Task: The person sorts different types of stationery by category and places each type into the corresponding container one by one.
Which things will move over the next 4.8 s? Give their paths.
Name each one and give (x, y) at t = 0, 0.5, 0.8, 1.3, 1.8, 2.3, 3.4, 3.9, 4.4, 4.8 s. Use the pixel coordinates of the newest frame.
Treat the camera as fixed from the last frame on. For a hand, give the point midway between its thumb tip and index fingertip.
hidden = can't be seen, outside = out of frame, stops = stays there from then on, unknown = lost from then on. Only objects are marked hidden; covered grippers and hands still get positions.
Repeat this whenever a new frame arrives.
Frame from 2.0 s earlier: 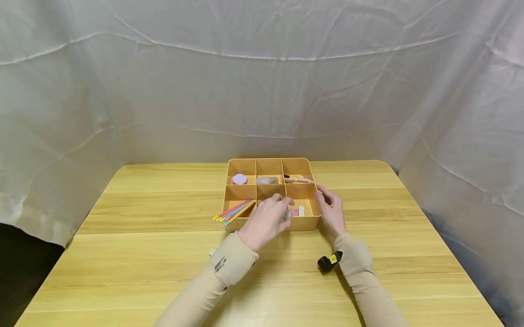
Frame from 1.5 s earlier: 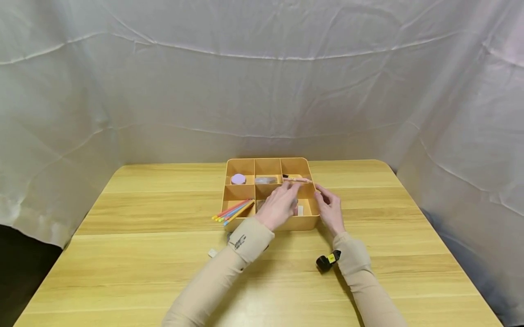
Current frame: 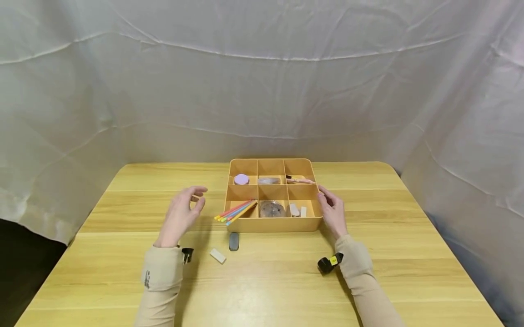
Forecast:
dark gray eraser: (234, 241) (234, 241) (234, 241) (234, 241) (234, 241) (235, 245) (237, 244) (253, 249) (275, 242) (280, 224)
left hand: (207, 195) (221, 235) (223, 241) (228, 243) (232, 248) (232, 247) (236, 242) (259, 251) (281, 242) (286, 224)

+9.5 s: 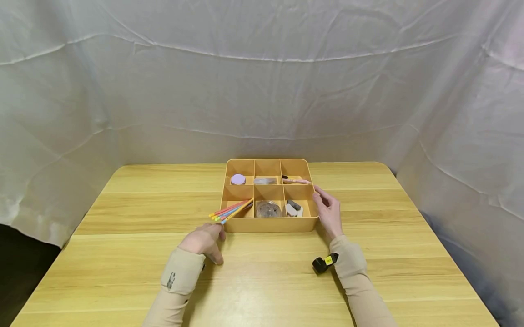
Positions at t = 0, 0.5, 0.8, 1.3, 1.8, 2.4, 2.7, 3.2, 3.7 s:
small rectangular white eraser: hidden hidden hidden hidden (246, 253) (263, 238) (270, 228) (283, 211) (293, 202)
left hand: (223, 252) (224, 252) (229, 256) (238, 259) (253, 254) (271, 237) (279, 229) (292, 212) (301, 201)

